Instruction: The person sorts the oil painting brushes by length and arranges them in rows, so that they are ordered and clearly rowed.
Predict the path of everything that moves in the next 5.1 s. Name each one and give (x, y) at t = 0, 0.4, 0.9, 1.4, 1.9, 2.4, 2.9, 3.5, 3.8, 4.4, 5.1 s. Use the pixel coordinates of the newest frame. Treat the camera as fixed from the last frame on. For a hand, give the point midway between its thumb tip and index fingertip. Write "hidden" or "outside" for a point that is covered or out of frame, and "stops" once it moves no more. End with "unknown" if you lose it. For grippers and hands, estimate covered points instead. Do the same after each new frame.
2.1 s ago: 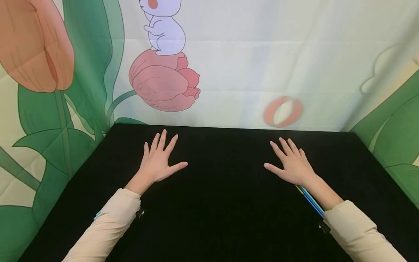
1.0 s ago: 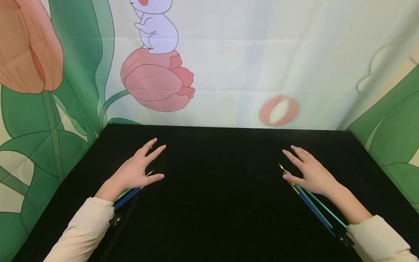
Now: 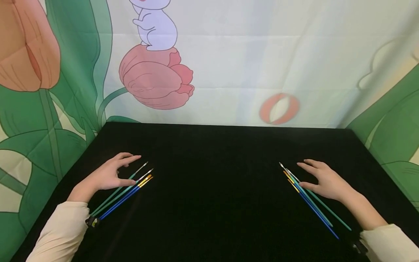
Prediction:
thin teal paintbrush: (119, 189) (119, 189) (119, 189) (119, 189) (119, 188) (118, 184) (122, 168) (133, 159) (138, 158) (151, 153) (167, 147)
thin teal paintbrush: (318, 199) (318, 199) (318, 199) (319, 199) (320, 198) (323, 195) (314, 187) (303, 180) (301, 177) (297, 175) (292, 172)
left hand: (144, 166) (137, 170) (136, 177) (137, 178) (137, 177) (134, 172) (135, 160) (144, 151) (149, 148) (161, 145) (175, 140)
right hand: (292, 171) (296, 175) (300, 183) (301, 186) (302, 185) (306, 184) (299, 177) (293, 171) (290, 169) (286, 167) (283, 165)

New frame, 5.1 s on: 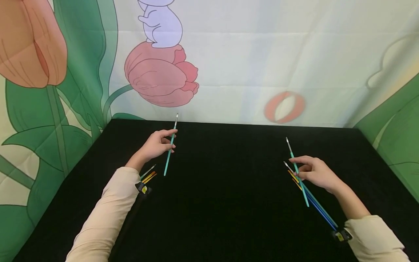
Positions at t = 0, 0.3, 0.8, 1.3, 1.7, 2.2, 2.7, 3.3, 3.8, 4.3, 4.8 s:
thin teal paintbrush: (171, 145) (179, 144) (186, 145) (194, 143) (201, 143) (207, 143) (211, 143) stops
thin teal paintbrush: (297, 172) (296, 170) (296, 170) (295, 171) (294, 170) (293, 170) (287, 165) (269, 156) (256, 150) (246, 147) (239, 145)
left hand: (179, 137) (185, 136) (192, 137) (198, 137) (204, 137) (208, 137) (213, 138) (215, 141) stops
right hand: (287, 165) (285, 164) (286, 164) (285, 164) (284, 164) (283, 163) (276, 158) (261, 151) (250, 143) (240, 140) (234, 139)

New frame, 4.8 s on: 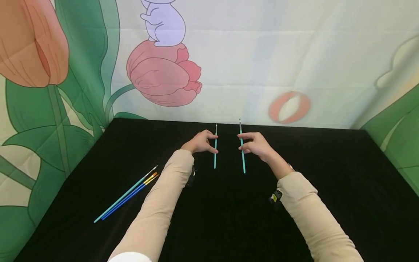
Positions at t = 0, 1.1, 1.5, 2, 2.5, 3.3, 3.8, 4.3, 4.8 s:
thin teal paintbrush: (242, 146) (231, 144) (228, 144) (223, 144) stops
left hand: (217, 143) (217, 143) (217, 143) (217, 143) (217, 141) (212, 140) (214, 140) (211, 141) (207, 145)
right hand: (237, 140) (227, 138) (223, 138) (220, 139) (223, 138) (229, 138) (233, 138) (241, 141) (249, 145)

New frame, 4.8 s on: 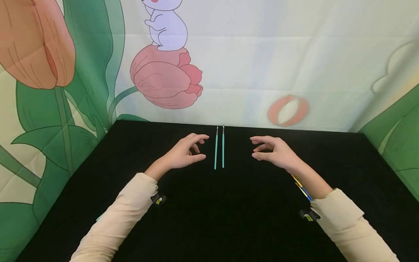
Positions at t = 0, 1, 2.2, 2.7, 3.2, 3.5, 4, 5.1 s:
left hand: (208, 146) (192, 153) (172, 160) (165, 165) (158, 169) (151, 174) (148, 177) (145, 174)
right hand: (248, 146) (265, 153) (286, 164) (291, 169) (298, 174) (302, 179) (304, 181) (302, 191)

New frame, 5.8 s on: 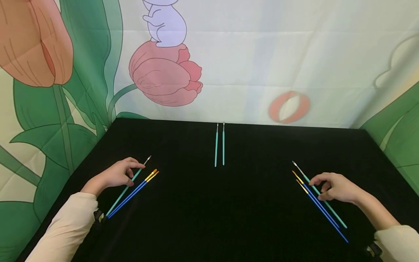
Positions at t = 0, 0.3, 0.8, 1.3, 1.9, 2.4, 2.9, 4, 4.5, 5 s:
teal paintbrush: (128, 186) (128, 184) (131, 179) (137, 172) (148, 169) (158, 165) (160, 159) (182, 146) (192, 142) (198, 140)
teal paintbrush: (319, 194) (323, 194) (327, 194) (323, 189) (313, 183) (311, 176) (308, 175) (304, 173) stops
left hand: (145, 172) (144, 171) (144, 167) (150, 161) (159, 157) (167, 154) (168, 148) (187, 136) (197, 132) (202, 131)
right hand: (306, 186) (309, 185) (313, 184) (309, 181) (301, 176) (300, 168) (297, 168) (294, 165) stops

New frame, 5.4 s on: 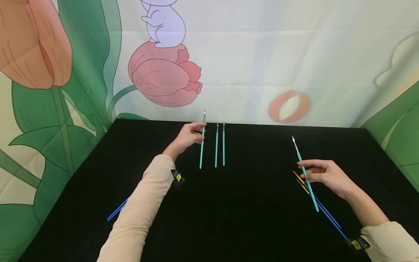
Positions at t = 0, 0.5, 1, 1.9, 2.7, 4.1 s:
teal paintbrush: (203, 139) (206, 140) (210, 143) stops
teal paintbrush: (305, 173) (305, 174) (306, 173) (302, 172) (285, 165) (253, 148)
left hand: (206, 131) (209, 132) (212, 135) (211, 136) stops
right hand: (294, 166) (294, 166) (295, 166) (292, 165) (275, 159) (247, 142)

